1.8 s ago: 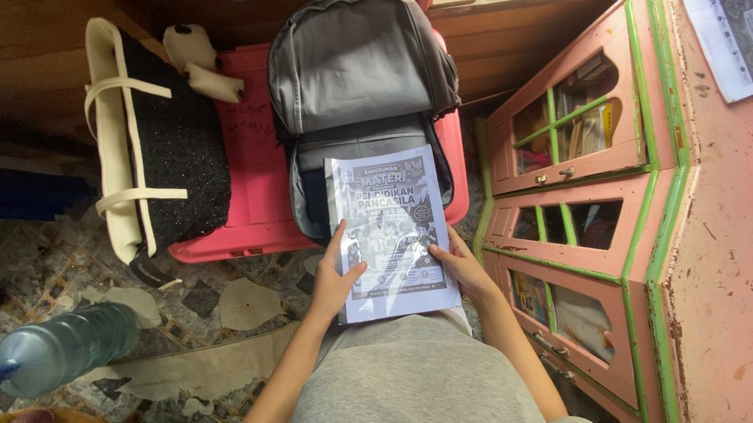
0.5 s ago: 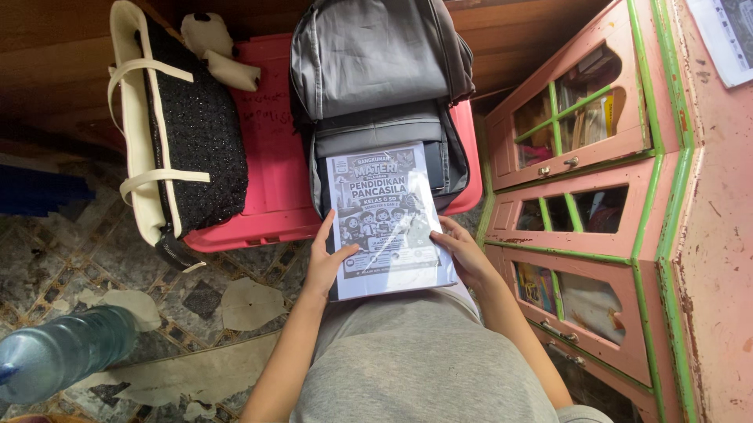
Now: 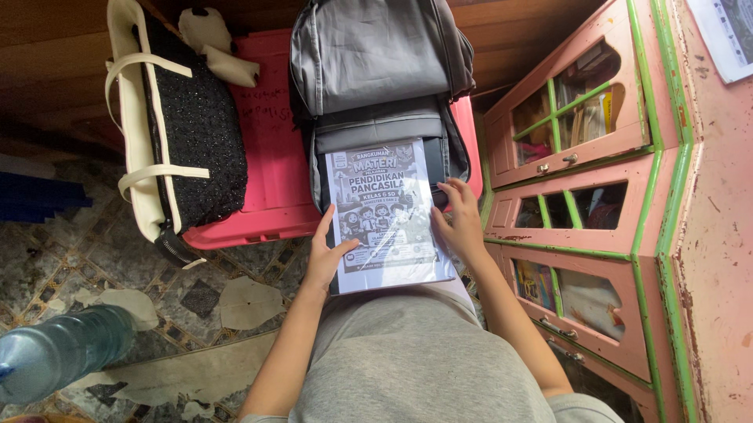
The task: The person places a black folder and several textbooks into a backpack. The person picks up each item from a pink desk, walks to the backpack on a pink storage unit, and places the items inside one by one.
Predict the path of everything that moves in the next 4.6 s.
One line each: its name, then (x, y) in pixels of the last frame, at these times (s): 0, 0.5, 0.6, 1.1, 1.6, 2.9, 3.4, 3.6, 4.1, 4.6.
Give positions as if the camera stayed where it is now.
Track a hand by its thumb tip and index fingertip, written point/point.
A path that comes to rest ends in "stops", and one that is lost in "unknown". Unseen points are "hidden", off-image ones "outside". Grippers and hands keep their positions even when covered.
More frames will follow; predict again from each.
Pendidikan Pancasila textbook: (387, 215) (380, 218) (378, 219) (376, 215) (387, 197) (378, 165) stops
left hand: (357, 243)/(337, 205) (353, 249)/(334, 208) (353, 249)/(333, 208) (353, 239)/(331, 202) (362, 223)/(345, 182) (339, 171)/(330, 164) (346, 190)/(320, 164) (345, 195)/(314, 168) (341, 189)/(309, 164) (346, 185)/(314, 171)
right hand: (436, 211)/(442, 186) (404, 177)/(413, 145) (404, 175)/(413, 144) (440, 217)/(439, 223) (441, 237)/(432, 230) (419, 155)/(417, 154) (417, 178)/(436, 150) (417, 187)/(442, 143) (415, 182)/(441, 141) (418, 173)/(438, 139)

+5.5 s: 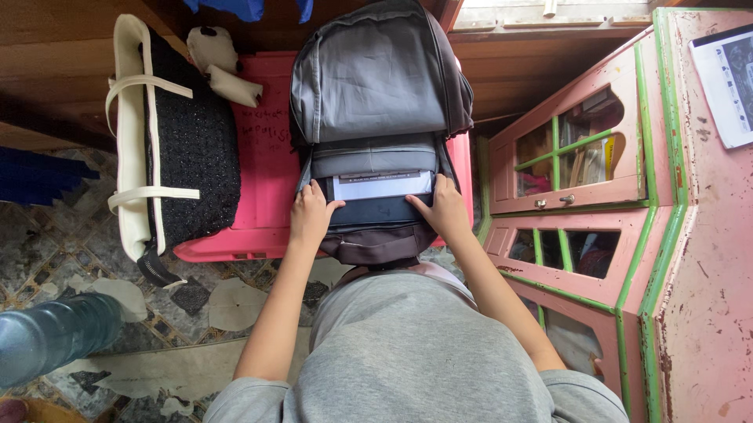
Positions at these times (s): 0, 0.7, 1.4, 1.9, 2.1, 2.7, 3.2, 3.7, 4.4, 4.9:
left hand: (343, 203)/(310, 182) (342, 201)/(311, 186) (341, 201)/(312, 181) (345, 199)/(314, 180) (347, 200)/(318, 181) (345, 198)/(319, 182) (375, 218)/(364, 190) (373, 235)/(364, 212) (419, 264)/(416, 242) (518, 273)/(522, 258)
right hand: (408, 198)/(437, 180) (408, 195)/(435, 188) (412, 194)/(443, 177) (413, 196)/(442, 175) (413, 199)/(443, 178) (415, 195)/(439, 180) (403, 210)/(413, 180) (442, 228)/(459, 206) (497, 250)/(509, 232) (598, 275)/(613, 258)

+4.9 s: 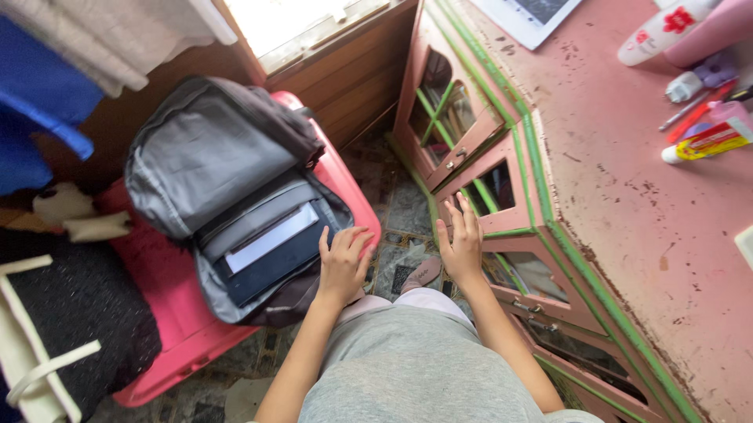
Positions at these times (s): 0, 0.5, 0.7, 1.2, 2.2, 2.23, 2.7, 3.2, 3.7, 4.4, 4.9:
IPAS textbook: (527, 16) (527, 16) (527, 16) (527, 16) (527, 16) (527, 16) outside outside outside outside outside
left hand: (372, 250)/(371, 236) (464, 179)/(465, 173) (486, 150)/(488, 143) (525, 108)/(529, 102) outside outside outside outside outside outside outside
right hand: (440, 222)/(448, 203) (547, 159)/(559, 141) (568, 143)/(585, 126) (570, 119)/(588, 96) (594, 72)/(599, 66) (593, 71)/(599, 65) (593, 52)/(598, 47) (586, 3)/outside outside outside outside

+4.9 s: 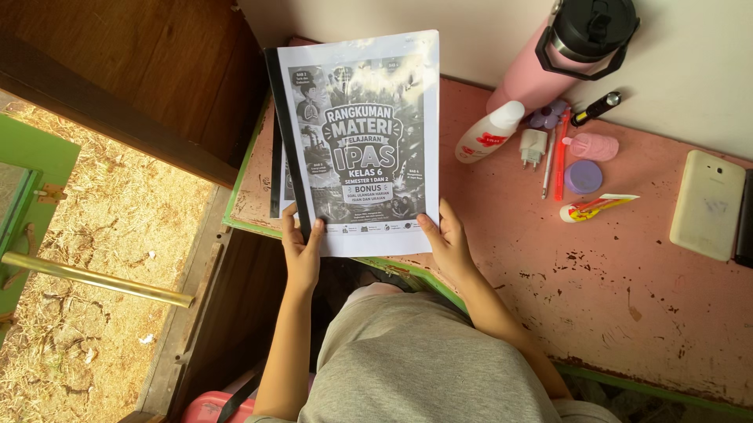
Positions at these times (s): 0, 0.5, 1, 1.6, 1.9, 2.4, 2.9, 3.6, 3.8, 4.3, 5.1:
IPAS textbook: (359, 147) (409, 173) (479, 209) (487, 237) (501, 272) (508, 315) (502, 342) (494, 388) (498, 397) outside outside
left hand: (321, 219)/(308, 203) (458, 273)/(457, 236) (477, 253)/(443, 217) (483, 291)/(467, 263) (498, 328)/(480, 296) (543, 419)/(498, 374) (463, 416)/(485, 409) outside outside outside outside
right hand: (420, 216)/(414, 202) (477, 254)/(473, 237) (552, 292)/(542, 276) (585, 316)/(576, 294) (582, 355)/(621, 299) (627, 360)/(606, 346) (619, 390)/(601, 378) outside/(568, 410) outside/(565, 413) outside outside

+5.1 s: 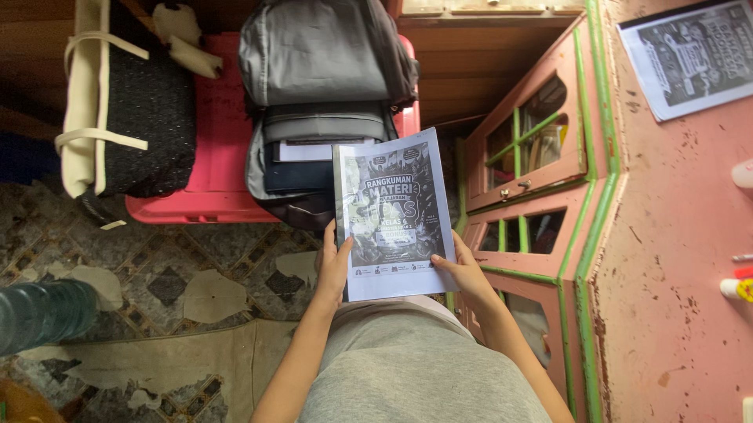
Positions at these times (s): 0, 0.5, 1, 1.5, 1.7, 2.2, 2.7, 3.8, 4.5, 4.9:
IPAS textbook: (393, 214) (341, 223) (311, 233) (313, 238) (317, 236) (325, 234) (320, 232) (321, 198) stops
left hand: (352, 238)/(345, 219) (295, 245)/(298, 233) (260, 250)/(272, 240) (265, 259)/(277, 246) (267, 257)/(279, 247) (274, 256)/(285, 257) (282, 251)/(286, 238) (289, 213)/(291, 202) (280, 219)/(276, 227) (283, 224)/(275, 234)
right hand: (432, 258)/(436, 227) (377, 262)/(382, 233) (352, 254)/(346, 250) (360, 260)/(355, 251) (359, 260)/(353, 252) (375, 251)/(371, 256) (338, 164)/(353, 150) (352, 154)/(345, 144) (370, 203)/(374, 205) (371, 204)/(374, 207)

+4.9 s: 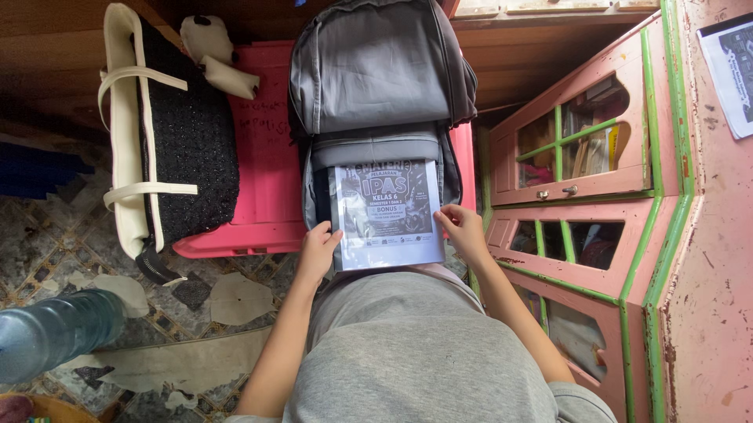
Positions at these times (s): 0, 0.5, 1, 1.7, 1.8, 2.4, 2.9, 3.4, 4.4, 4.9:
IPAS textbook: (385, 199) (384, 195) (385, 196) (385, 189) (384, 187) (385, 173) (383, 169) (382, 170) (374, 165) (381, 163)
left hand: (342, 231)/(334, 240) (339, 199)/(331, 206) (340, 209)/(332, 218) (340, 197)/(333, 205) (340, 194)/(334, 203) (355, 200)/(328, 134) (353, 193)/(326, 139) (352, 191)/(327, 143) (348, 180)/(319, 147) (351, 181)/(307, 148)
right hand: (436, 213)/(437, 215) (434, 183)/(436, 187) (435, 199)/(443, 213) (435, 190)/(438, 193) (433, 187)/(437, 190) (415, 194)/(431, 134) (415, 185)/(432, 140) (411, 186)/(430, 143) (392, 179)/(428, 136) (413, 180)/(452, 143)

